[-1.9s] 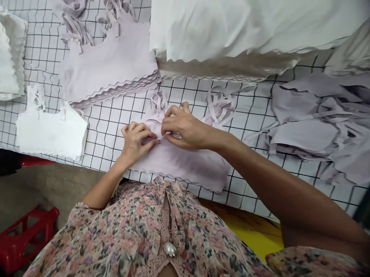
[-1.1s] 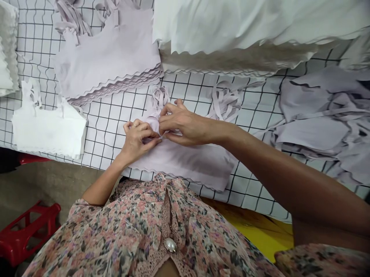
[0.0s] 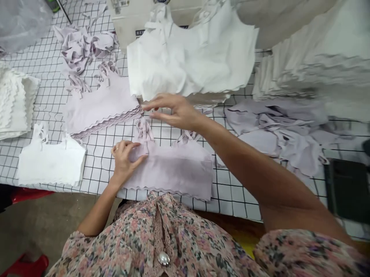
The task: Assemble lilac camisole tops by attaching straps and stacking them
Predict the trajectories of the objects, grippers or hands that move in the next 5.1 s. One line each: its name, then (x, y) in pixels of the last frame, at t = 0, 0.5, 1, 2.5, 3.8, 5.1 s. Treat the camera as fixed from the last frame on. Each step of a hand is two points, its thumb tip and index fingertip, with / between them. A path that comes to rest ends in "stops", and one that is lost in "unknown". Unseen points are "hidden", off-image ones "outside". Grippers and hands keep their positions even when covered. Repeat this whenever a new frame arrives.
bundle of lilac camisoles: (166, 168) (166, 165) (161, 164) (176, 174) (168, 172) (168, 173)
left hand: (145, 154)/(141, 148) (179, 132)/(180, 134) (189, 121)/(183, 122) (199, 150)/(204, 144) (182, 162)/(179, 164) (184, 163)/(177, 165)
right hand: (151, 115)/(145, 114) (188, 139)/(184, 134) (171, 156)/(168, 138) (210, 152)/(209, 153) (185, 159)/(187, 162) (188, 156)/(188, 160)

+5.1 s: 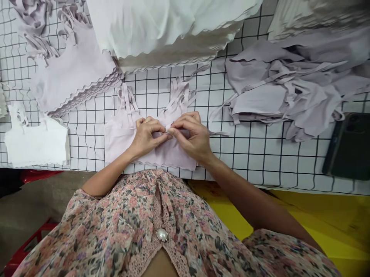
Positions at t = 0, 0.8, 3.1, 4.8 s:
bundle of lilac camisoles: (153, 146) (153, 144) (150, 135) (73, 78)
left hand: (170, 134)/(163, 138) (169, 137)/(163, 139) (121, 132)/(114, 131) (32, 82)/(37, 84)
right hand: (172, 126)/(172, 131) (185, 93)/(178, 92) (180, 128)/(181, 126) (84, 41)/(86, 31)

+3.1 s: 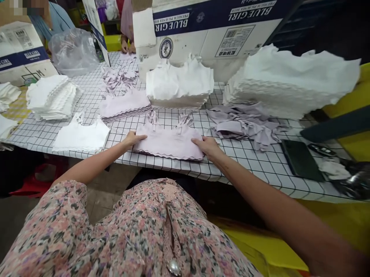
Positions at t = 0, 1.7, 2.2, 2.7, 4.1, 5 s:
bundle of lilac camisoles: (169, 143) (125, 105) (163, 94) (177, 131) (169, 150) (166, 147)
left hand: (149, 136)/(142, 137) (103, 101)/(102, 104) (115, 84)/(111, 91) (150, 113)/(143, 118) (140, 144)/(135, 140) (139, 138)/(134, 139)
right hand: (191, 140)/(191, 140) (140, 91)/(142, 88) unknown

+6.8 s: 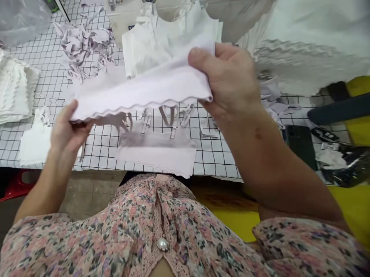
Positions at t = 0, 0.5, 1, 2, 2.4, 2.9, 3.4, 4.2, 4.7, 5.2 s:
bundle of lilac camisoles: (145, 88) (72, 29) (94, 88) stops
lilac camisole top: (156, 152) (156, 152) (156, 152) (156, 152) (156, 152) (157, 148) (154, 151) (159, 150) (156, 143) (78, 60)
left hand: (77, 104)/(78, 100) outside/(5, 28) (70, 100)/(70, 101) (71, 106)/(64, 98) (156, 129)/(157, 127) (161, 144)/(167, 139) (125, 137)/(118, 128) (123, 138)/(123, 139) (99, 117)/(103, 121) (20, 62)/(24, 68)
right hand: (183, 58)/(181, 63) outside/(102, 0) (112, 69)/(111, 65) (167, 62)/(171, 52) (191, 105)/(194, 101) (219, 84)/(210, 89) (194, 137)/(202, 141) (194, 146)/(194, 149) (191, 116)/(193, 114) unknown

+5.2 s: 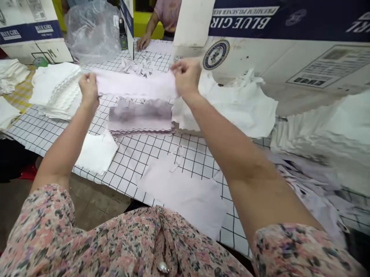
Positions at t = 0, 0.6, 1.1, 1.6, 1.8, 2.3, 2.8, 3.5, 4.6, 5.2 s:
lilac camisole top: (136, 85) (138, 117) (143, 109) stops
lilac camisole top: (182, 196) (182, 196) (182, 196) (182, 196) (178, 186) (183, 187) (179, 186) (189, 190) (178, 189) (176, 191)
left hand: (94, 75)/(94, 80) (109, 115)/(106, 112) (166, 152)/(168, 151) (214, 180)/(216, 181) (213, 183)/(214, 184) (232, 164)/(231, 166) (224, 170)/(225, 170) (241, 172)/(232, 181) (195, 191)/(194, 188) (198, 192)/(195, 193)

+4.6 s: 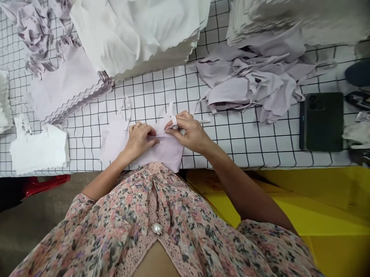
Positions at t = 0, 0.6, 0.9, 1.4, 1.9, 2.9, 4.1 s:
left hand: (156, 140)/(155, 137) (158, 140)/(157, 141) (158, 140)/(157, 142) (159, 140)/(157, 141) (160, 139)/(154, 142) (162, 140)/(156, 140) (123, 127)/(112, 122)
right hand: (167, 129)/(165, 131) (162, 133)/(166, 137) (162, 134)/(166, 138) (162, 133)/(167, 137) (159, 134)/(163, 139) (181, 106)/(174, 100) (179, 135)/(187, 138)

